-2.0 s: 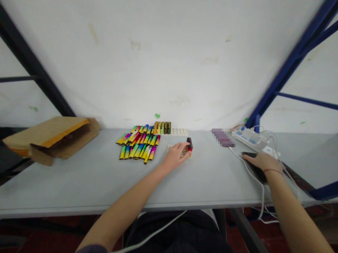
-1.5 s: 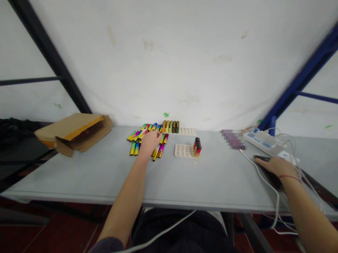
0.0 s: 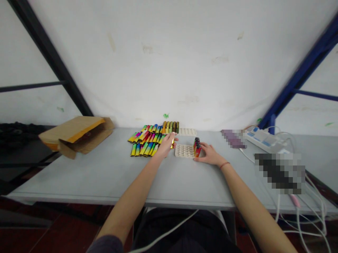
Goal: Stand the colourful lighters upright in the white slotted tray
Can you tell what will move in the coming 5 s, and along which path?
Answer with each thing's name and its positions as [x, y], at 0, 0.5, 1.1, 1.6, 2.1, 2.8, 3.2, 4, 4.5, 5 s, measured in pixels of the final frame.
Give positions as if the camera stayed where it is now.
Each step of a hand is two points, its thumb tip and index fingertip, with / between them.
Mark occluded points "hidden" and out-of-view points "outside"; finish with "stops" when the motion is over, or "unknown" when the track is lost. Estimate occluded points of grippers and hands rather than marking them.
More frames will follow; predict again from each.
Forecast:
gold gradient lighter: [173, 143] [172, 141] [172, 142] [186, 141] [190, 144] [192, 146] [191, 143] stops
magenta gradient lighter: [162, 151] [162, 151] [162, 151] [162, 151] [162, 151] [162, 151] [162, 151] [172, 140] [178, 143] [176, 143]
left hand: [177, 132]/[176, 136] [170, 136]/[173, 142] [170, 138]/[173, 142] [188, 140]/[188, 138] [192, 143]/[193, 139] [191, 143]/[194, 139] [167, 139]/[165, 142] [173, 142]/[173, 146] [177, 134]/[178, 145] [173, 137]/[176, 144]

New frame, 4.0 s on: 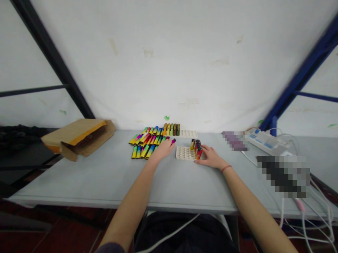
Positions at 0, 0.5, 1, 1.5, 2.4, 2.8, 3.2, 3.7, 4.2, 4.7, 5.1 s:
magenta gradient lighter: [173, 143] [179, 145] [177, 145] [176, 145] [193, 146] stops
green gradient lighter: hidden hidden hidden hidden hidden hidden hidden hidden [169, 135] [172, 142] [172, 143]
left hand: [174, 144]/[174, 148] [178, 136]/[179, 147] [174, 139]/[177, 146] [175, 138]/[177, 147] [193, 147]/[196, 144] [191, 146]/[193, 143] [186, 144]/[188, 138] [165, 140]/[163, 140] [172, 136]/[171, 136] [168, 132]/[173, 143] [169, 137]/[172, 143]

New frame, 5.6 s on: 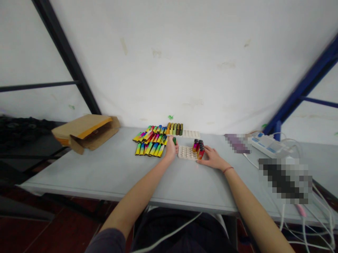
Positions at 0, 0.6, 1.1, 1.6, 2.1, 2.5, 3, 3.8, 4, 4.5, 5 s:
green gradient lighter: [175, 141] [179, 141] [192, 147] stops
magenta gradient lighter: hidden hidden [171, 140] [171, 140] [171, 140] [176, 144] [176, 138] [175, 141] [176, 142] [176, 142] [184, 145]
left hand: [172, 133]/[175, 143] [183, 137]/[183, 138] [194, 147]/[195, 145] [194, 148]/[196, 146] [175, 142]/[174, 140] [177, 145]/[176, 144] [174, 134]/[178, 137] [173, 133]/[175, 144] [174, 137]/[176, 144] [174, 136]/[177, 145] unknown

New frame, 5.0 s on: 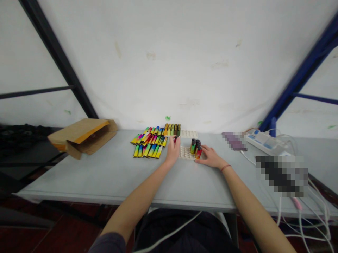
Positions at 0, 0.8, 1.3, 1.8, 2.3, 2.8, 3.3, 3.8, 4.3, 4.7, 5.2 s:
magenta gradient lighter: [182, 146] [193, 150] [193, 150] [193, 150] [193, 150] [193, 150] [193, 150] [193, 150] [193, 150] [193, 150] hidden
gold gradient lighter: [165, 141] [165, 141] [166, 142] [167, 142] [171, 143] [175, 145] [172, 142] [172, 142] [174, 142] [190, 148] [193, 152]

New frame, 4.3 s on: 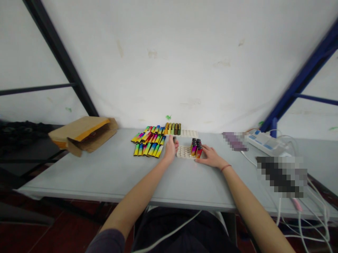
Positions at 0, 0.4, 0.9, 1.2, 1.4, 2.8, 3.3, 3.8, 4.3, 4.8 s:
gold gradient lighter: [174, 141] [190, 147] [193, 151] stops
gold gradient lighter: [159, 151] [159, 151] [159, 151] [159, 151] hidden [174, 141] [172, 142] [171, 141] [174, 141] [186, 143]
left hand: [173, 135]/[177, 142] [194, 147]/[194, 145] [196, 153]/[194, 147] [194, 150]/[196, 148] [176, 143]/[176, 143] [176, 134]/[176, 142] [170, 136]/[172, 144] [169, 137]/[172, 144] [173, 135]/[174, 139] [186, 141]/[187, 140]

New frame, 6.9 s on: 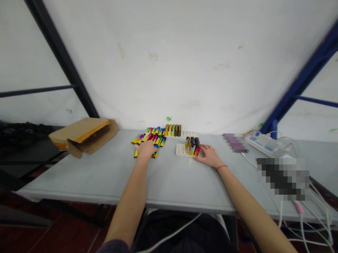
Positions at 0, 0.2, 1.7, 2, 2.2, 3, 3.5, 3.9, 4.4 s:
blue gradient lighter: hidden hidden hidden [173, 144] [172, 143] [184, 142] [187, 144] stops
green gradient lighter: [155, 153] [155, 153] [155, 153] [155, 153] [155, 153] [155, 153] [155, 153] [158, 151] [161, 149]

